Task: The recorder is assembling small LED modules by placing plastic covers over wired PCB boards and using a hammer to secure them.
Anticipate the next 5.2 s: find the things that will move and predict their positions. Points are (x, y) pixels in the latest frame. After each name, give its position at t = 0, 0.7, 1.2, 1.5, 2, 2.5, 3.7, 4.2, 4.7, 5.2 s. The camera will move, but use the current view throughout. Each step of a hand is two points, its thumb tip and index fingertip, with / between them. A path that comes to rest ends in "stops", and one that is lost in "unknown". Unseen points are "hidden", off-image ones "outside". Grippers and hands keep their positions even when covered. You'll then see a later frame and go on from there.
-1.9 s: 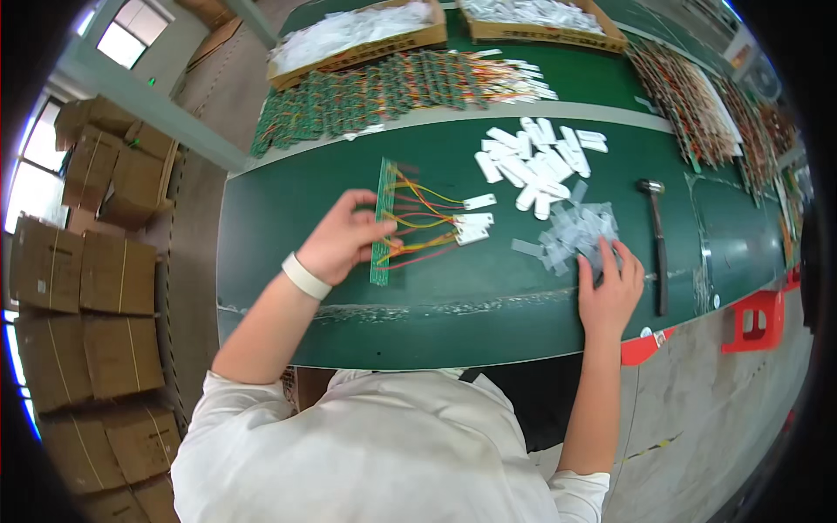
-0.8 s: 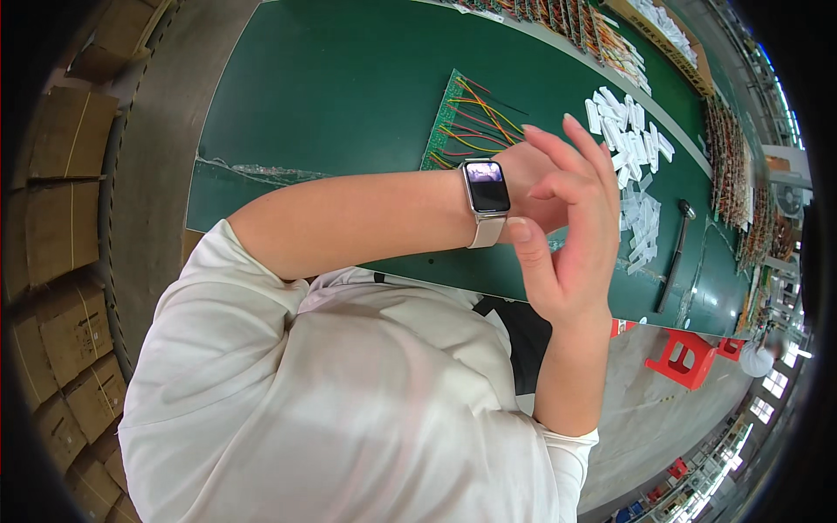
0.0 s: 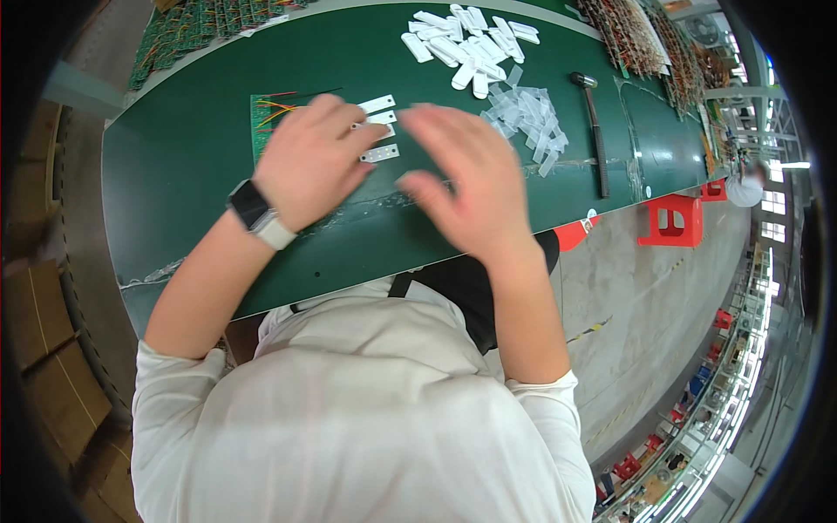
green circuit board with wired LED modules: (262, 128) (232, 158) (223, 126) (223, 126) (220, 128) (223, 131) (227, 137) stops
white plastic housing: hidden hidden hidden hidden (510, 75) (410, 149) (378, 160) (376, 162) (376, 165) (374, 169)
left hand: (360, 166)/(381, 130) (287, 145)/(277, 111) (308, 166)/(299, 157) (303, 159)/(300, 153) (307, 156)/(303, 152) (311, 163)/(308, 160) (324, 176)/(318, 173) (330, 171)/(324, 165) (325, 177)/(318, 170) (326, 191)/(321, 184)
right hand: (401, 177)/(408, 116) (729, 412)/(743, 384) (739, 425)/(726, 411) (504, 93)/(510, 70) (509, 82)/(512, 72) (419, 157)/(412, 121) (387, 174)/(375, 161) (386, 175)/(377, 163) (385, 176)/(372, 166) (384, 182)/(372, 173)

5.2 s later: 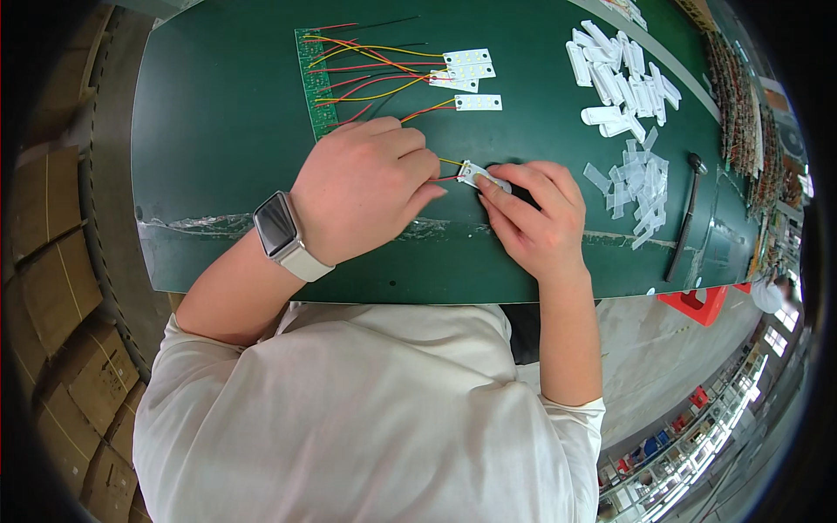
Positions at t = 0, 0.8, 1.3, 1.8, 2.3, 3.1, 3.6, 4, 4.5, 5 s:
green circuit board with wired LED modules: (315, 89) (315, 93) (315, 93) (316, 75) (311, 59) (314, 73) (311, 77) (309, 69) (307, 71) (304, 78)
white plastic housing: (484, 178) (484, 176) (483, 177) (472, 168) (459, 158) stops
left hand: (425, 187)/(424, 178) (426, 180)/(436, 170) (434, 182)/(445, 162) (438, 176)/(448, 157) (418, 164)/(443, 133) (426, 169)/(445, 138) (437, 174)/(446, 136) (431, 174)/(447, 136) (427, 174)/(448, 137) (431, 172)/(445, 130)
right hand: (487, 194)/(483, 184) (490, 193)/(482, 183) (489, 192)/(484, 181) (486, 183)/(478, 170) (484, 175)/(465, 161) (478, 177)/(463, 159) (479, 178)/(462, 158) (477, 177)/(465, 158) (473, 173)/(464, 157) (471, 173)/(465, 157)

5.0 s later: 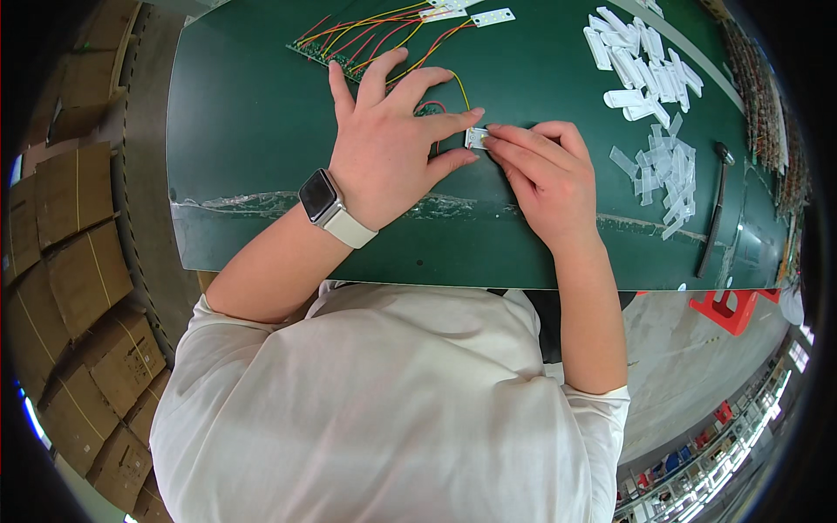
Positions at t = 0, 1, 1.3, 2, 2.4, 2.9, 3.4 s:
clear plastic cover: hidden (626, 162) (632, 159) (562, 154) (579, 162) (577, 159) (489, 140)
right hand: (499, 157)/(492, 141) (621, 175)/(636, 155) (633, 169)/(642, 156) (563, 156)/(563, 123) (582, 160)/(589, 144) (583, 171)/(591, 149) (502, 158)/(505, 130)

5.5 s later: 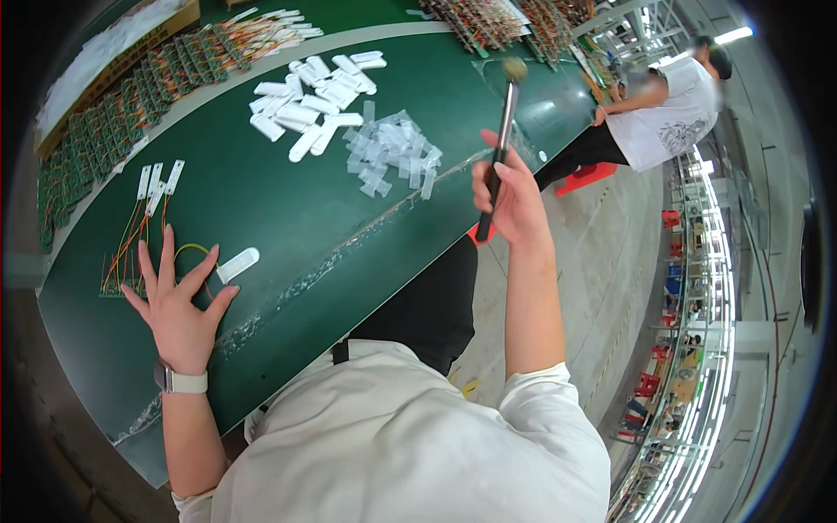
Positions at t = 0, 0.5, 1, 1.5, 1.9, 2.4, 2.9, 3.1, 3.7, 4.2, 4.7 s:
green circuit board with wired LED modules: (133, 288) (135, 279) (139, 278) (137, 278) (134, 281) (159, 290) (147, 283) (146, 287) (132, 324) (105, 294) (106, 302)
white plastic housing: (238, 264) (238, 264) (238, 264) (238, 264) (238, 264) (238, 264) (238, 264) (239, 266) (230, 313) stops
clear plastic cover: (238, 264) (238, 264) (238, 264) (238, 264) (238, 264) (238, 264) (238, 264) (239, 266) (230, 313) stops
hammer with black handle: (500, 150) (408, 198) (284, 272) (302, 242) (373, 198) (505, 126) (469, 158) stops
left hand: (224, 295)/(207, 253) (238, 285)/(220, 244) (246, 286)/(226, 248) (247, 282)/(226, 245) (245, 284)/(224, 245) (157, 273)/(125, 239) (168, 274)/(150, 256) (164, 286)/(145, 261) (141, 302)/(124, 286) (169, 281)/(160, 284) (184, 296)/(174, 286)
right hand: (502, 142)/(483, 126) (414, 216)/(406, 188) (326, 287)/(309, 253) (335, 269)/(319, 233) (390, 235)/(390, 194) (507, 151)/(518, 125) (421, 154)/(428, 131) (293, 252)/(280, 220) (293, 242)/(278, 221) (302, 209)/(290, 183) (216, 271)/(204, 250)

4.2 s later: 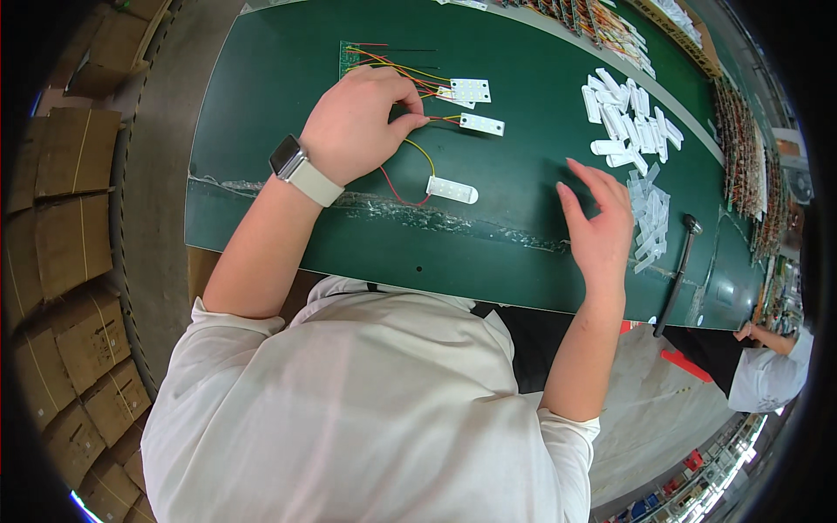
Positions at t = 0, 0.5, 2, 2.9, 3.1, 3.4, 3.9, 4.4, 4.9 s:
green circuit board with wired LED modules: (349, 65) (357, 70) (353, 93) (357, 86) stops
white plastic housing: hidden hidden (510, 160) (486, 153) stops
left hand: (414, 118)/(403, 112) (429, 143)/(428, 127) (461, 141)/(449, 136) (466, 149)/(441, 138) (468, 137)/(456, 126) (449, 152)/(442, 142) (445, 143)/(442, 138) (442, 151)/(432, 143) (451, 148)/(455, 131)
right hand: (565, 187)/(574, 161) (476, 157)/(478, 132) (515, 174)/(518, 135) (491, 168)/(490, 150) (490, 168)/(488, 157) (488, 165)/(488, 153) stops

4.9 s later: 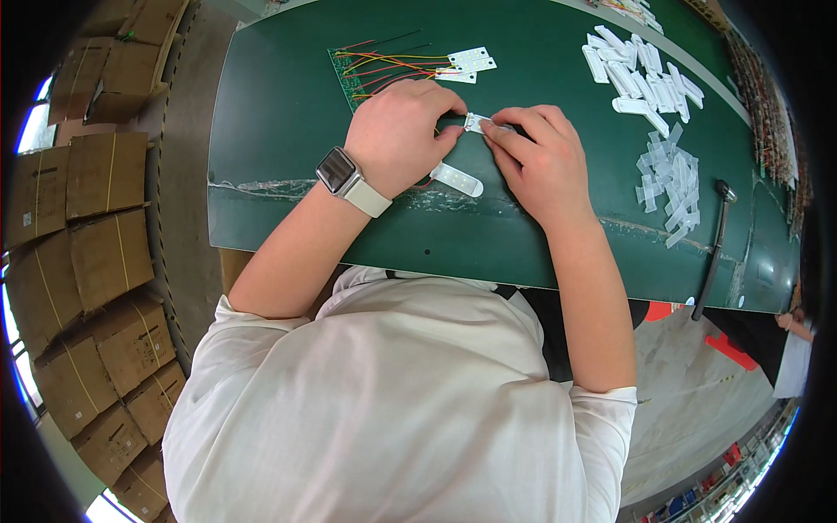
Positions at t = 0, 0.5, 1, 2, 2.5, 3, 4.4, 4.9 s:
green circuit board with wired LED modules: (347, 81) (363, 67) (366, 63) (401, 36) (409, 35) (411, 39) (472, 45) (475, 47)
left hand: (453, 127)/(455, 110) (457, 136)/(475, 108) (460, 138)/(476, 108) (470, 138)/(480, 107) (467, 129)/(471, 94) (464, 133)/(472, 100) (469, 137)/(478, 104) (469, 140)/(477, 106)

